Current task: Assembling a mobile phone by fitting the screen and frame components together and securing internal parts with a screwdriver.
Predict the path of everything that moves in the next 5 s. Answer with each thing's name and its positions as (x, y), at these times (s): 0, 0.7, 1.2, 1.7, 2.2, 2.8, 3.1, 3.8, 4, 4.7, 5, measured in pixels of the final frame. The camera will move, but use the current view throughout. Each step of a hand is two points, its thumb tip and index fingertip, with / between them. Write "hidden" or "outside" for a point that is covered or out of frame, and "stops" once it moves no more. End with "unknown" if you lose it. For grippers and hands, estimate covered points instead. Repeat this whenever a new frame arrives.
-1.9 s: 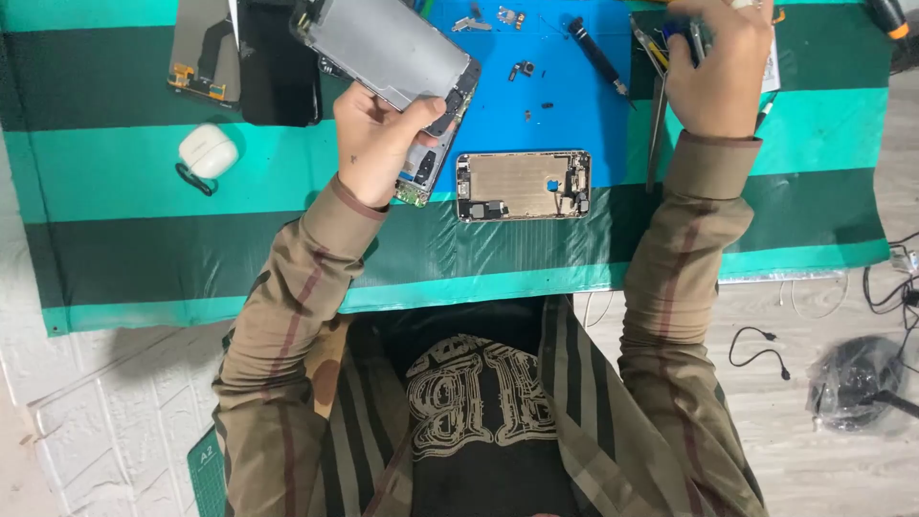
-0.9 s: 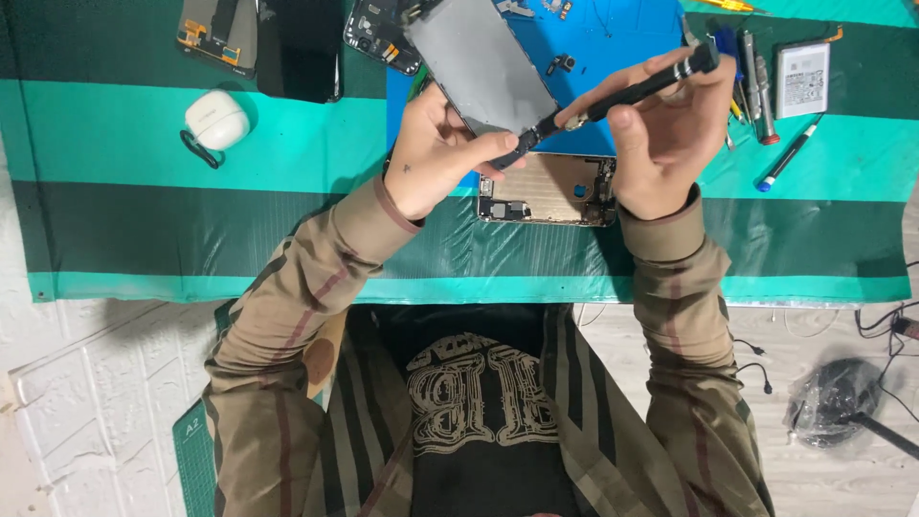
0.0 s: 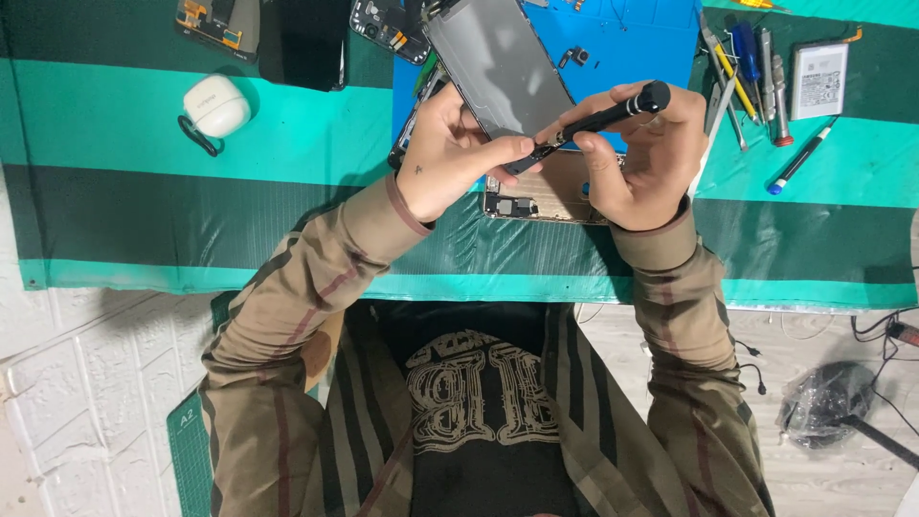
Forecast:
phone screen assembly with silver backplate: (500, 72) (500, 69) (500, 68) (502, 72) (495, 67) (458, 62) (428, 66) (435, 93) (446, 98) (398, 71) (424, 69)
black precision screwdriver: (603, 119) (601, 123) (582, 142) (571, 146) (581, 159) (571, 179) (564, 197) (554, 230) (561, 231) (546, 135) (553, 140)
left hand: (531, 146)/(517, 95) (529, 145)/(518, 98) (528, 144)/(511, 81) (527, 144)/(518, 95) (543, 166)/(511, 91) (524, 142)/(473, 83) (501, 124)/(453, 90) (524, 139)/(471, 121) (528, 139)/(469, 121) (494, 95)/(432, 80) (498, 101)/(479, 91)
right hand: (582, 135)/(617, 106) (582, 138)/(617, 108) (554, 155)/(591, 112) (579, 156)/(606, 143) (581, 164)/(616, 156) (561, 186)/(607, 213) (573, 249)/(584, 259) (552, 288)/(555, 312) (559, 289)/(571, 326) (592, 164)/(572, 152) (531, 135)/(543, 128)

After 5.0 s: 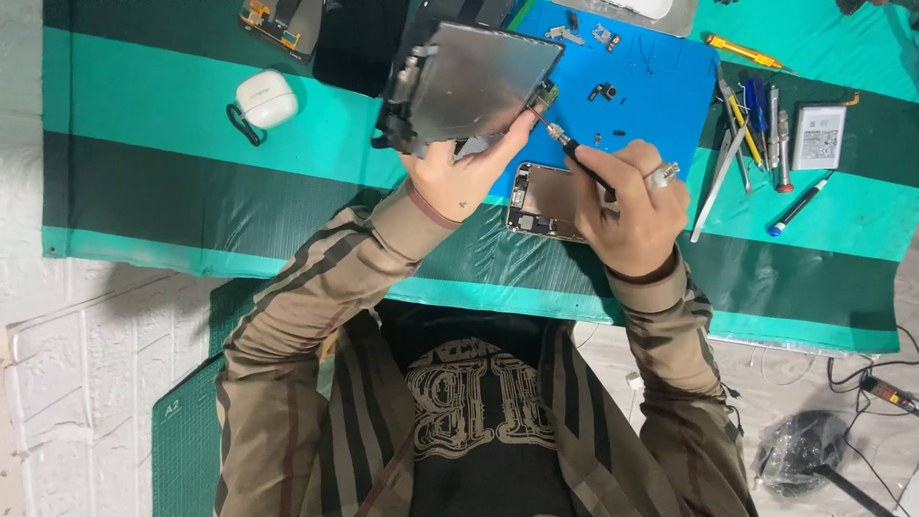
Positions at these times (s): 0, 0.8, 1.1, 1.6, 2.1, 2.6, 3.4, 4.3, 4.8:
phone screen assembly with silver backplate: (471, 86) (487, 135) (488, 140) (496, 136) (500, 134) (507, 120) (455, 107) (473, 142) (478, 159)
black precision screwdriver: (586, 162) (596, 167) (594, 171) (598, 162) (599, 162) (598, 157) (575, 174) (586, 181) (587, 185)
left hand: (534, 123)/(521, 111) (542, 141)/(528, 116) (547, 134)/(524, 121) (553, 133)/(530, 127) (545, 126)/(523, 124) (539, 122)/(529, 111) (523, 117)/(505, 109) (534, 125)/(526, 136) (526, 138)/(524, 139)
right hand: (568, 156)/(581, 150) (579, 163)/(594, 147) (580, 161)/(590, 149) (585, 157)/(593, 141) (574, 156)/(598, 135) (576, 151)/(590, 134) (568, 159)/(570, 158) (573, 173)/(586, 163) (577, 177)/(581, 169)

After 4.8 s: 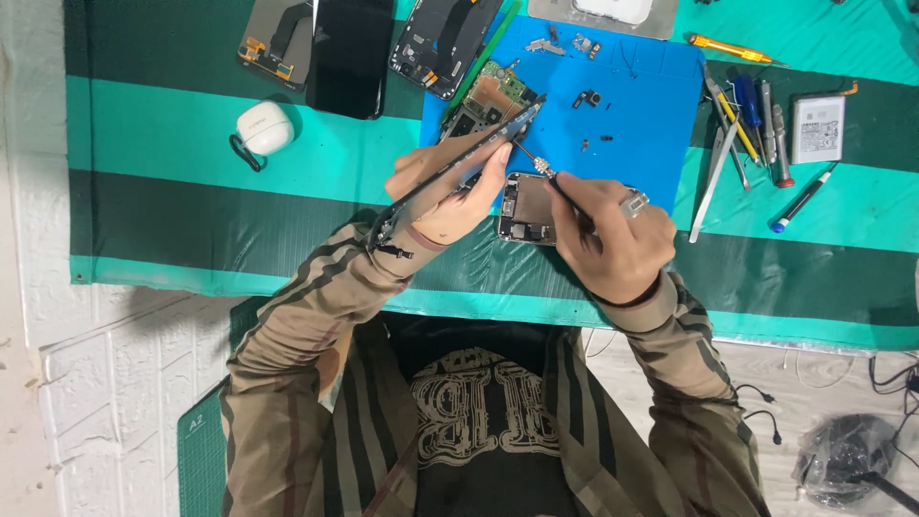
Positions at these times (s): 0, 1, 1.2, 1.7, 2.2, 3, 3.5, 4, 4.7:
phone screen assembly with silver backplate: (457, 172) (461, 198) (472, 196) (469, 178) (431, 110) (476, 113) (480, 105) (476, 105) (491, 115)
black precision screwdriver: (563, 191) (574, 193) (579, 191) (573, 182) (601, 167) (574, 208) (577, 219) (576, 223) (633, 209)
left hand: (501, 149)/(500, 150) (511, 164)/(510, 153) (502, 169)/(501, 156) (487, 162)/(501, 134) (463, 116)/(452, 76) (519, 135)/(517, 127) (508, 123)/(516, 128) (505, 134)/(514, 102) (523, 145)/(529, 134)
right hand: (553, 184)/(556, 176) (562, 186)/(569, 184) (563, 176)/(568, 174) (559, 171)/(565, 172) (583, 155)/(573, 157) (561, 160)/(564, 153) (570, 168)/(567, 158) (569, 171)/(562, 169) (568, 184)/(592, 166)

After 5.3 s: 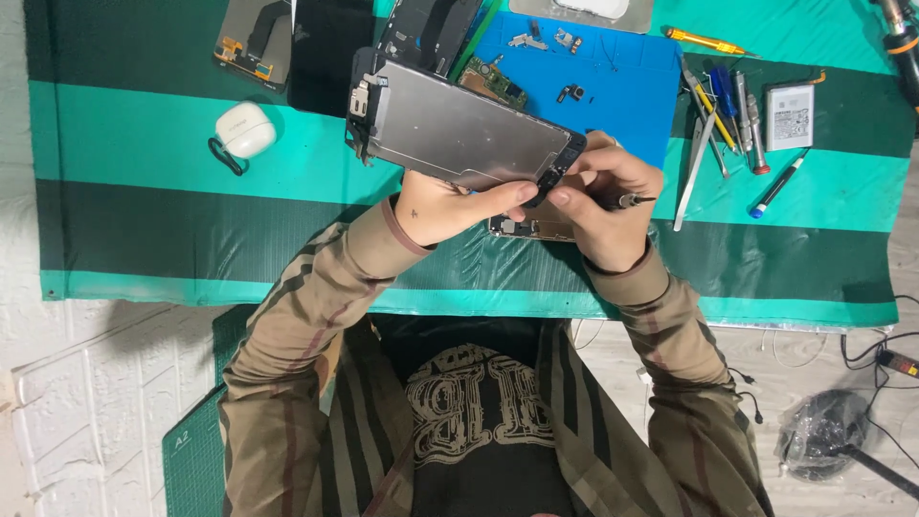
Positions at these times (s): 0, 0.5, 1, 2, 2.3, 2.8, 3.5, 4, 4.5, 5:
phone screen assembly with silver backplate: (468, 129) (471, 126) (474, 140) (471, 141) (465, 130) (468, 137) (489, 67) outside outside outside
black precision screwdriver: (612, 201) (623, 172) (617, 172) (615, 170) (616, 173) (615, 175) (638, 126) (685, 71) (700, 90) (727, 122)
left hand: (530, 187)/(533, 175) (528, 179)/(529, 166) (529, 173)/(528, 171) (524, 178)/(525, 184) (526, 175)/(524, 183) (525, 179)/(525, 189) (524, 141)/(527, 83) (572, 25)/outside (610, 27)/outside (680, 66)/outside
right hand: (554, 186)/(572, 176) (557, 174)/(567, 171) (557, 176)/(564, 167) (555, 180)/(564, 169) (555, 184)/(558, 168) (554, 187)/(565, 179) (596, 145)/(586, 97) (649, 80)/(648, 49) (583, 94)/(594, 69) outside

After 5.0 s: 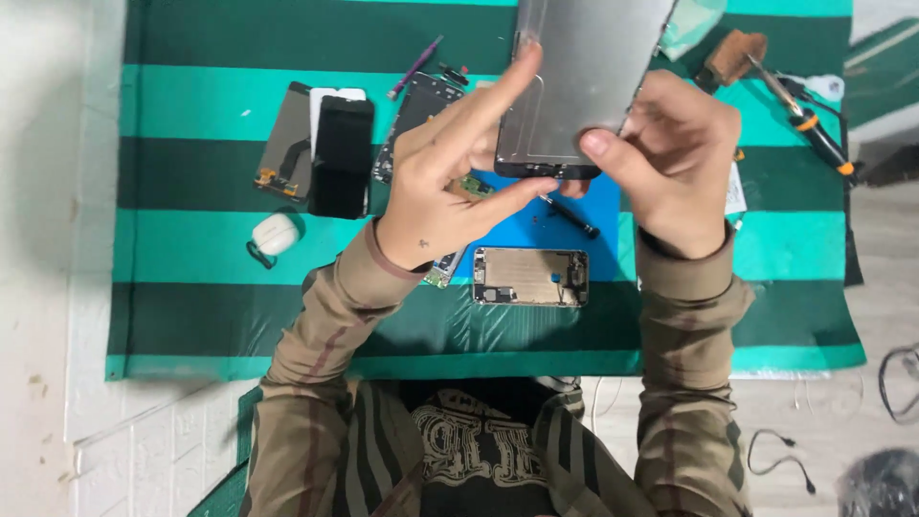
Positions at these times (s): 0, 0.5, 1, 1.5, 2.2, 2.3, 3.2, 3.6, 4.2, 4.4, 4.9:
phone screen assembly with silver backplate: (582, 69) (597, 65) (609, 68) (609, 69) (614, 71) (617, 70) (587, 66) (589, 67) (575, 67) (577, 68) (569, 68)
left hand: (557, 178)/(526, 74) (555, 166)/(549, 131) (541, 158)/(545, 161) (550, 179)/(542, 150) (548, 174)/(532, 154) (550, 177)/(534, 154) (535, 161)/(515, 132) (536, 163)/(514, 134) (536, 159)/(510, 109) stops
right hand: (590, 133)/(594, 102) (595, 130)/(605, 111) (588, 138)/(605, 118) (596, 138)/(609, 116) (596, 146)/(617, 127) (597, 147)/(620, 133) (565, 165)/(586, 128) (563, 162)/(584, 144) (586, 151)/(583, 131) (587, 150)/(581, 126) (587, 148)/(581, 116)

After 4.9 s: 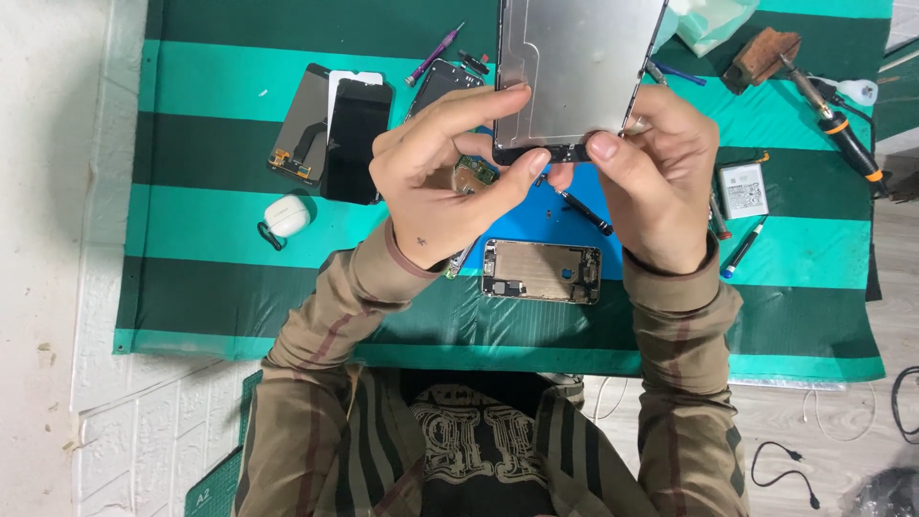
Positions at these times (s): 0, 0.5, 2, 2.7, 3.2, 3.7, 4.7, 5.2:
phone screen assembly with silver backplate: (577, 57) (573, 58) (566, 59) (559, 67) stops
left hand: (539, 148)/(518, 100) (539, 151)/(513, 106) (537, 167)/(538, 117) (570, 196)/(544, 157) (572, 179)/(551, 154) (577, 182)/(560, 158) (572, 181)/(552, 156) (530, 149)/(555, 161)
right hand: (595, 138)/(589, 108) (594, 144)/(588, 105) (631, 132)/(591, 94) (577, 180)/(634, 140) (574, 172)/(628, 128) (577, 158)/(635, 131) (574, 180)/(633, 137) (559, 169)/(616, 160)

